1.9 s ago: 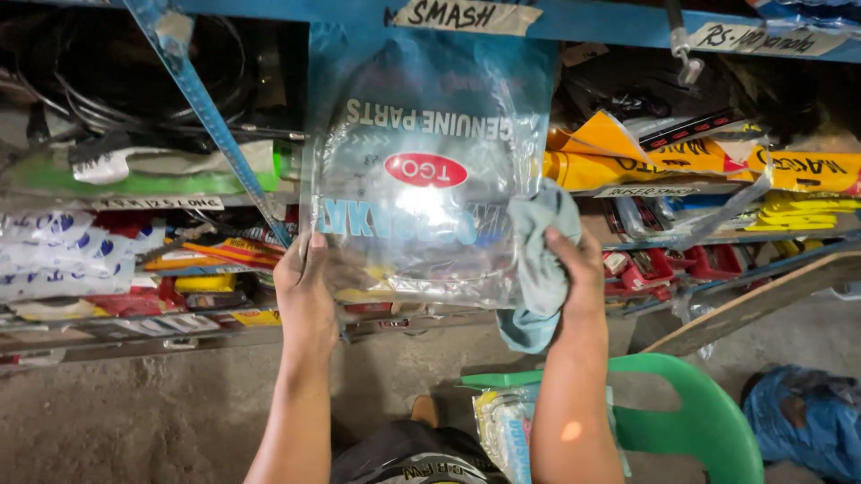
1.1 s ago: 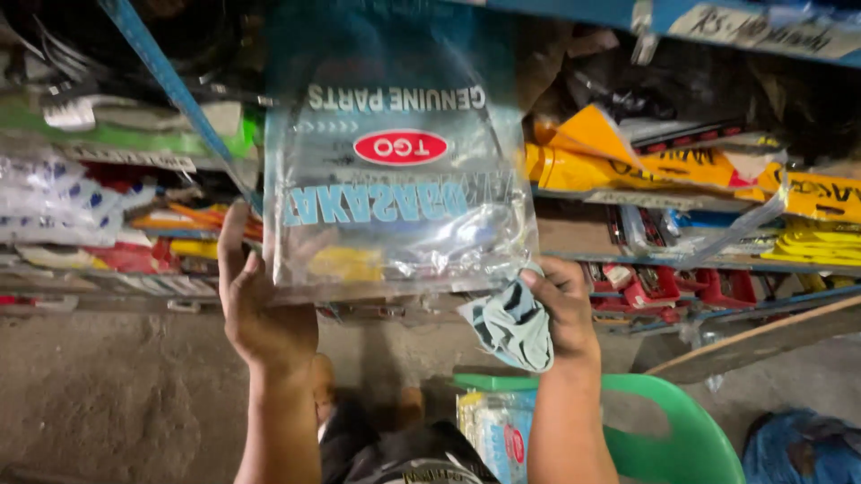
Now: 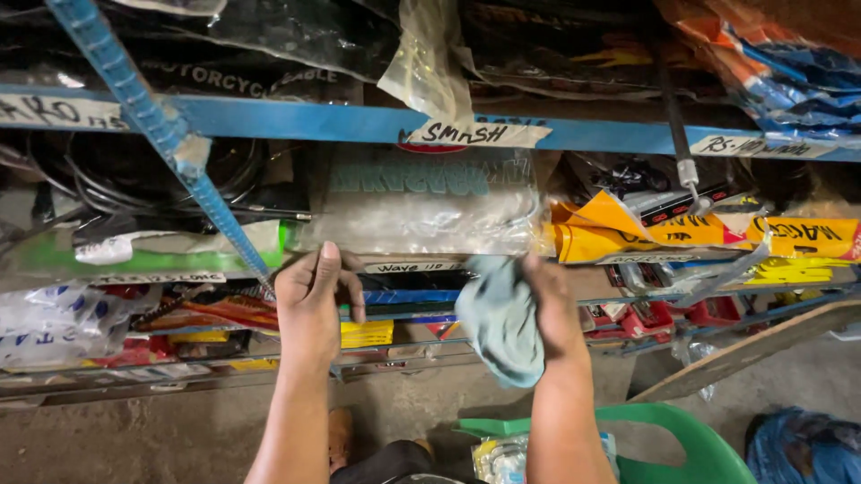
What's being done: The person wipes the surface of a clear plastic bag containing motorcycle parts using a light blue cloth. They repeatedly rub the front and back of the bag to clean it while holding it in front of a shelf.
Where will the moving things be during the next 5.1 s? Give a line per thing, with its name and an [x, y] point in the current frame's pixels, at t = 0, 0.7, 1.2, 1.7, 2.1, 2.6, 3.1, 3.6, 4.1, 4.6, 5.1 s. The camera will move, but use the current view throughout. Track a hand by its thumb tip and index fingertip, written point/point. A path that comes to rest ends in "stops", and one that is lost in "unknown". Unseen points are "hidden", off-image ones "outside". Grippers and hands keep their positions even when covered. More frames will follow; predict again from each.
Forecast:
clear and blue plastic parts bag: [424, 181] [418, 211] stops
light blue cloth: [500, 320] [471, 307] [484, 311] [582, 423] [598, 461] [572, 444] [575, 449] [567, 439] [558, 444] [512, 477] outside
clear and blue plastic parts bag: [518, 460] [518, 460] [518, 460] [518, 460] [518, 460] [518, 460] [633, 407] [623, 406] [619, 404] [574, 406] [609, 405]
left hand: [325, 244]/[358, 263] [356, 256]/[385, 229] [445, 318]/[469, 286] [605, 392]/[607, 356] [647, 412]/[627, 442] [595, 396]/[582, 405] [580, 389]/[586, 378] [573, 385]/[575, 374] [570, 378]/[566, 379] [526, 363]/[518, 363] [494, 358]/[512, 340]
right hand: [518, 259]/[504, 283] [499, 254]/[476, 226] [528, 300]/[512, 279] [602, 427]/[599, 405] [629, 465]/[615, 441] [606, 452]/[602, 447] [601, 449]/[605, 450] [592, 444]/[595, 448] [582, 450]/[583, 447] [546, 469]/[547, 460] outside

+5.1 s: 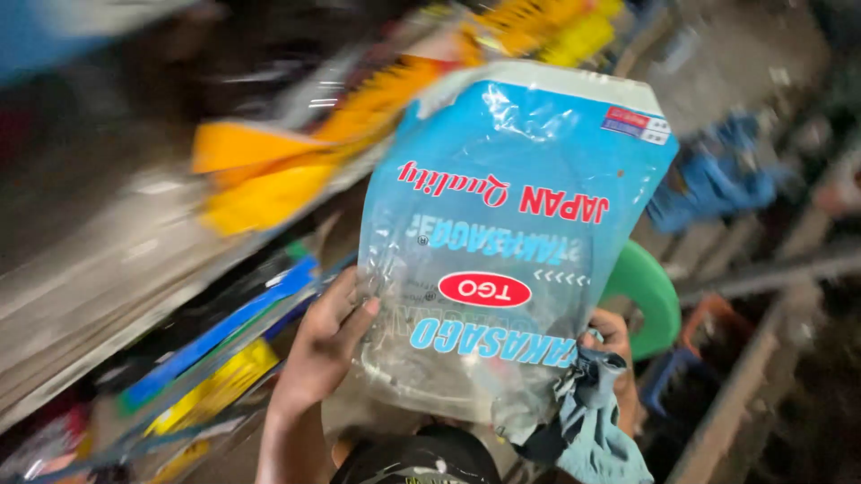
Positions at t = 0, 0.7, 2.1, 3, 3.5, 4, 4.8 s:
light blue cloth: [581, 423] [457, 403] outside outside outside outside outside
clear and blue plastic parts bag: [500, 249] [191, 286] [2, 246] outside [30, 312] [39, 344] [52, 350]
left hand: [381, 306]/[388, 270] outside/[55, 456] outside outside/[7, 391] outside/[6, 402] outside/[12, 433] [11, 443]/[19, 458]
right hand: [573, 363]/[572, 355] [401, 301]/[390, 295] outside outside [27, 389]/outside outside outside

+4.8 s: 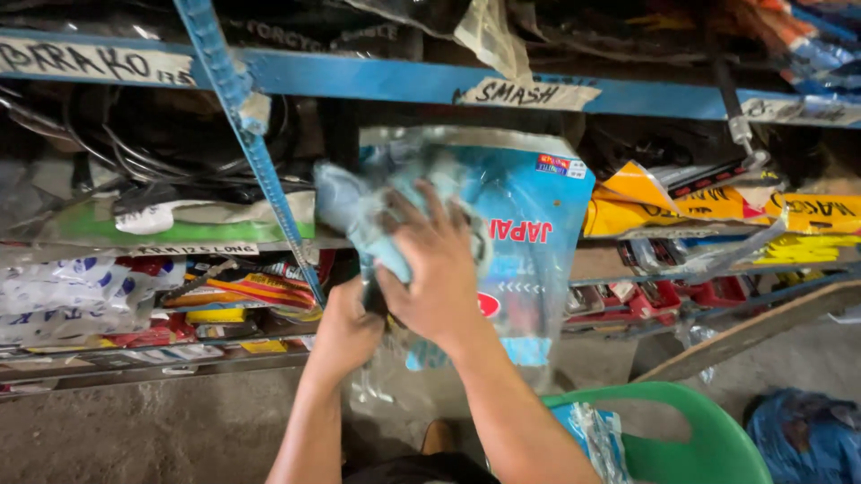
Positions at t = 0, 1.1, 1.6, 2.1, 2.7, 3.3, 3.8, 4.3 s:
light blue cloth: [390, 212] [474, 165] [541, 162] [507, 158] [465, 190] [482, 154] [433, 218] [479, 203]
clear and blue plastic parts bag: [464, 266] [470, 286] [436, 255] [446, 257] [441, 261] [459, 264] stops
left hand: [395, 296]/[400, 310] [402, 285]/[396, 311] [357, 263]/[369, 285] [392, 272]/[390, 295] [380, 272]/[371, 301] [398, 264]/[384, 303] stops
right hand: [380, 261]/[392, 223] [484, 192]/[505, 161] [522, 207]/[548, 172] [500, 205]/[512, 178] [490, 218]/[498, 190] [469, 210]/[481, 183] [450, 262]/[465, 225] [493, 236]/[508, 203]

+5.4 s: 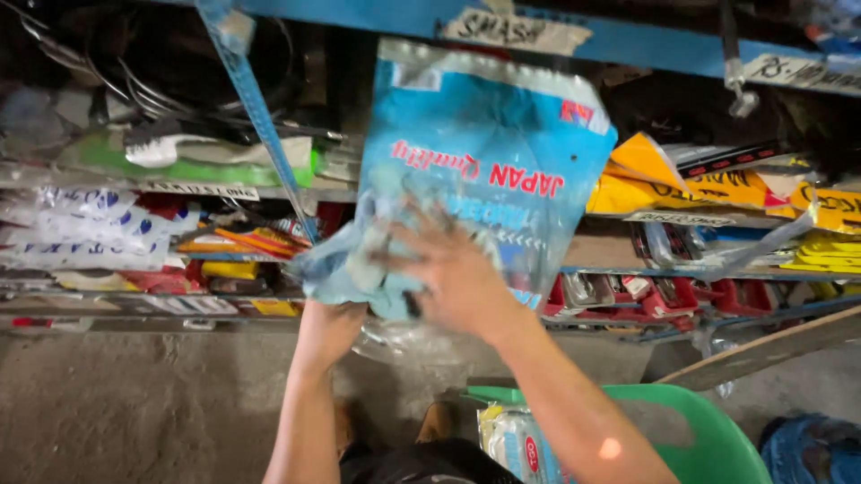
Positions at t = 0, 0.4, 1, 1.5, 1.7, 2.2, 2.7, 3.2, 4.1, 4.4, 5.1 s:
light blue cloth: [370, 258] [370, 208] [415, 159] [442, 131] [377, 209] [400, 182] [424, 149] [414, 155] [440, 151] [422, 219] [555, 175]
clear and blue plastic parts bag: [478, 208] [477, 209] [472, 219] [474, 222] [476, 210] [475, 212] [478, 222] [473, 218] [478, 199] [475, 183] [454, 154]
left hand: [391, 283]/[382, 315] [380, 274]/[378, 288] [385, 267]/[368, 292] [388, 263]/[382, 288] [383, 267]/[386, 279] [389, 264]/[382, 289] [380, 261]/[378, 282] [383, 255]/[373, 282] [378, 262]/[387, 252] [362, 261]/[373, 248] [380, 235]/[386, 209]
right hand: [412, 276]/[380, 247] [365, 246]/[370, 207] [426, 200]/[427, 169] [455, 184]/[466, 158] [385, 247]/[374, 216] [400, 219]/[397, 192] [426, 187]/[432, 168] [412, 189]/[419, 175] [433, 204]/[443, 152] [439, 270]/[428, 224] [503, 208]/[511, 180]

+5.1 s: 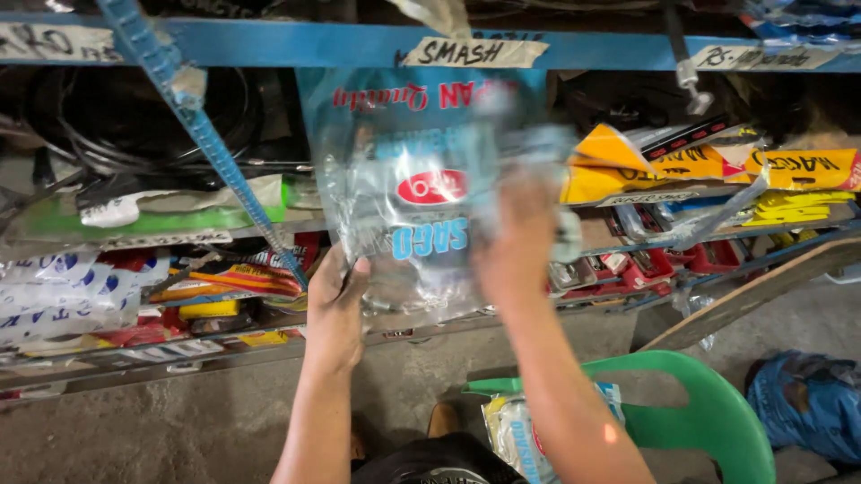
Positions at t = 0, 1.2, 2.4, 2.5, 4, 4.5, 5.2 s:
light blue cloth: [527, 175] [500, 236] [464, 195] [472, 197] [442, 173] [502, 187] [453, 226]
clear and blue plastic parts bag: [428, 168] [417, 146] [392, 136] [394, 138] [416, 128] [415, 123] [390, 155]
left hand: [367, 258]/[368, 231] [346, 241]/[340, 212] [398, 257]/[405, 258] [404, 260]/[410, 264] [362, 249]/[364, 225] [354, 239]/[353, 217] [443, 257]/[439, 249]
right hand: [482, 213]/[486, 185] [505, 263]/[543, 240] [474, 228]/[466, 214] [481, 225]/[474, 211] [460, 230]/[449, 195] [503, 234]/[506, 200] [474, 258]/[468, 233]

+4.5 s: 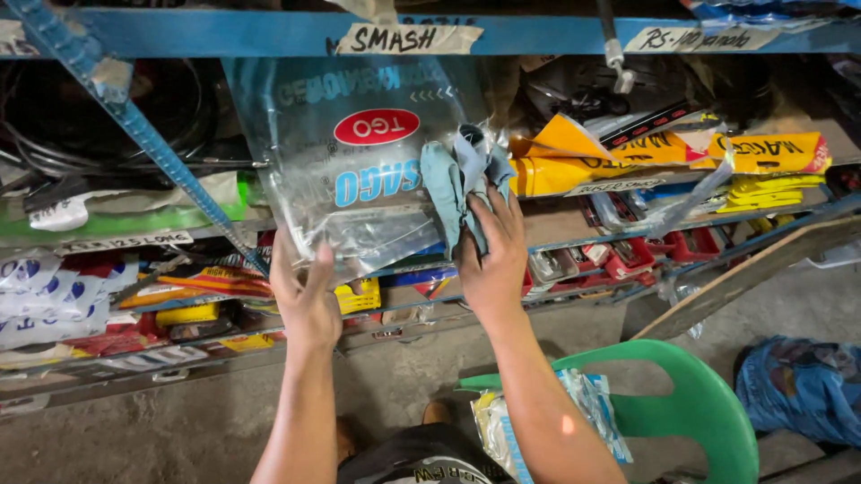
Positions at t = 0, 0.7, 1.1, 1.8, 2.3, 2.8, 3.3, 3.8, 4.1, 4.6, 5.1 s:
light blue cloth: [463, 181] [414, 222] [469, 236] [515, 340] [473, 383] [372, 370] [331, 313] [371, 258] [389, 208] [277, 248] [366, 174]
clear and blue plastic parts bag: [370, 121] [351, 154] [367, 156] [447, 182] [443, 188] [444, 219] [396, 178] [417, 177] [421, 173] [410, 165] [367, 166]
left hand: [313, 238]/[314, 217] [407, 253]/[408, 247] [405, 260]/[406, 255] [425, 344]/[455, 370] [403, 364]/[434, 282] [357, 344]/[366, 289] [303, 263]/[318, 250] [353, 265]/[355, 248] [351, 270]/[353, 249] [327, 264]/[331, 251] [301, 258]/[297, 232]
right hand: [468, 228]/[466, 194] [437, 254]/[429, 229] [498, 231]/[509, 187] [543, 314]/[532, 287] [496, 371]/[490, 352] [360, 381]/[363, 354] [318, 299]/[336, 284] [399, 201]/[404, 200] [439, 166]/[449, 130] [290, 288]/[288, 203] [401, 203]/[386, 178]

